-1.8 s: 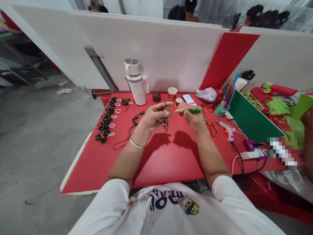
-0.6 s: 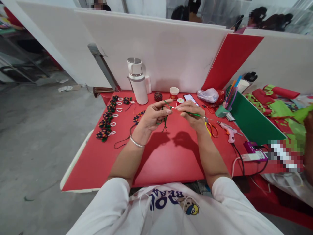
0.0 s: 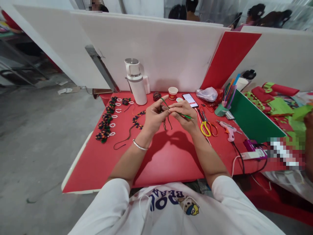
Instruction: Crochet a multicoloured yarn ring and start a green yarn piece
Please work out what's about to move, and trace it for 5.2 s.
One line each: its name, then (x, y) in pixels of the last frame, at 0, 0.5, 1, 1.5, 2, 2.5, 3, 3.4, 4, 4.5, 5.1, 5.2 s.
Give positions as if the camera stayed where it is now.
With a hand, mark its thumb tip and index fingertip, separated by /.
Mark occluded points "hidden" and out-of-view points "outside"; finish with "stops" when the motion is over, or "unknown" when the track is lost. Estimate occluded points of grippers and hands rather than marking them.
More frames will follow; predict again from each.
green-handled crochet hook: (185, 116) (187, 117) (195, 113) (192, 114) (185, 118) (187, 118) (194, 112) (195, 111) (188, 112) (182, 121) (193, 113) (194, 111)
left hand: (176, 111)/(171, 97) (173, 112)/(174, 100) (171, 116)/(174, 106) (174, 116)/(175, 98) (176, 110)/(167, 92) (173, 112)/(173, 97) (171, 115)/(173, 103) (169, 114)/(171, 103) (176, 112)/(174, 101) (175, 111)/(173, 98) (169, 113)/(170, 103) (170, 113)/(171, 103)
right hand: (171, 113)/(168, 111) (173, 115)/(170, 112) (182, 116)/(179, 115) (177, 113)/(175, 113) (172, 112)/(170, 110) (173, 115)/(170, 111) (182, 114)/(179, 113) (184, 111)/(180, 112) (176, 111)/(172, 111) (171, 114)/(169, 111) (180, 114)/(178, 113) (182, 113)/(178, 113)

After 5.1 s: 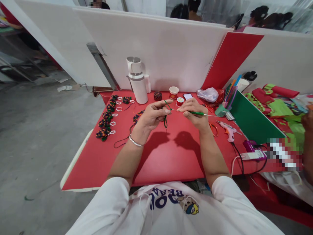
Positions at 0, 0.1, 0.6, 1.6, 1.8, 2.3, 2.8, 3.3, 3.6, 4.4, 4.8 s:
green-handled crochet hook: (195, 112) (196, 111) (189, 112) (194, 113) (197, 112) (191, 111) (183, 119) (193, 113) (197, 112) (189, 111) (191, 110)
left hand: (171, 112)/(172, 102) (171, 113)/(173, 102) (177, 110)/(173, 97) (171, 113)/(173, 101) (171, 114)/(174, 103) (178, 114)/(177, 100) (178, 110)/(174, 96) (172, 112)/(173, 101) (172, 114)/(174, 102) (175, 109)/(173, 98) (173, 109)/(172, 100)
right hand: (182, 114)/(179, 113) (184, 112)/(179, 112) (176, 110)/(173, 108) (180, 114)/(177, 111) (184, 113)/(181, 112) (178, 110)/(175, 108) (172, 111)/(170, 109) (179, 116)/(176, 112) (184, 113)/(181, 113) (179, 108)/(175, 106) (181, 107)/(177, 106)

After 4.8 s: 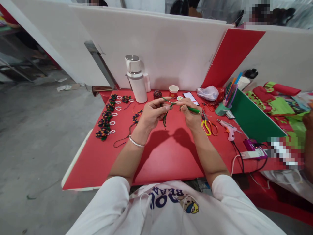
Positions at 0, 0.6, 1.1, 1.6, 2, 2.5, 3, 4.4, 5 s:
green-handled crochet hook: (191, 109) (192, 110) (193, 111) (192, 111) (186, 117) (192, 115) (187, 116) (194, 112) (190, 109)
right hand: (181, 106)/(176, 105) (183, 110)/(178, 112) (182, 110)/(178, 112) (180, 110)/(177, 113) (173, 112)/(170, 112) (178, 116)/(173, 112) (172, 113)/(169, 110) (181, 112)/(177, 112) (182, 105)/(177, 107)

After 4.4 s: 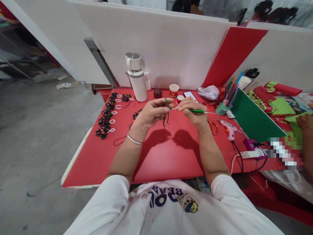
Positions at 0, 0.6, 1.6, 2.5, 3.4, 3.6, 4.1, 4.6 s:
green-handled crochet hook: (195, 111) (191, 108) (187, 109) (191, 108) stops
left hand: (171, 111)/(172, 101) (170, 108)/(170, 98) (170, 105)/(168, 96) (168, 110)/(171, 98) (172, 108)/(172, 97) (173, 106)/(171, 96) (173, 105)/(169, 95) (171, 105)/(169, 96)
right hand: (181, 111)/(177, 111) (183, 104)/(177, 106) (178, 104)/(173, 104) (182, 107)/(176, 107) (179, 107)/(173, 106) (180, 105)/(174, 105) (181, 104)/(174, 104) (183, 103)/(176, 104)

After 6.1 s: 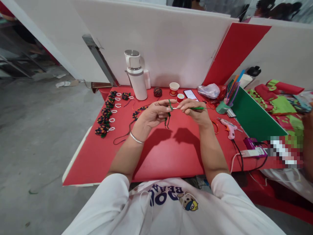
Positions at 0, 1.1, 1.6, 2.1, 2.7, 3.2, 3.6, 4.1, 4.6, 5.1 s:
green-handled crochet hook: (195, 108) (198, 111) (198, 108) (190, 111) (190, 114) (191, 112) (191, 111) (190, 112) (188, 113) (188, 110)
green yarn crochet piece: (169, 113) (169, 114) (169, 112) (169, 109) (167, 109) (165, 105) (167, 105) (168, 106) stops
left hand: (172, 112)/(176, 103) (172, 110)/(175, 104) (173, 110)/(175, 102) (174, 109)/(174, 102) (174, 106)/(172, 98) (171, 103)/(170, 95) (171, 100)/(170, 94) (174, 104)/(170, 94) (172, 105)/(170, 95) (173, 109)/(173, 98)
right hand: (185, 112)/(181, 109) (183, 115)/(180, 114) (186, 112)/(182, 109) (177, 111)/(174, 107) (176, 110)/(172, 106) (178, 108)/(175, 106) (177, 107)/(173, 106) (176, 108)/(172, 105) (173, 109)/(169, 106) (176, 110)/(171, 108)

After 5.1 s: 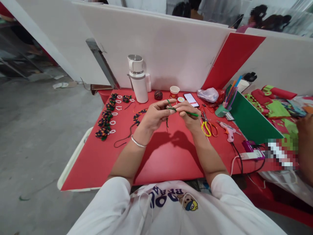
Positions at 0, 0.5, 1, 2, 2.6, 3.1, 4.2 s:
green-handled crochet hook: (190, 114) (193, 111) (194, 111) (195, 111) (195, 111) (197, 113) (188, 122)
right hand: (179, 114)/(174, 112) (183, 112)/(178, 109) (186, 112)/(180, 112) (189, 110)/(182, 115) (190, 112)/(184, 117) (185, 114)/(182, 118) (174, 118)/(171, 115)

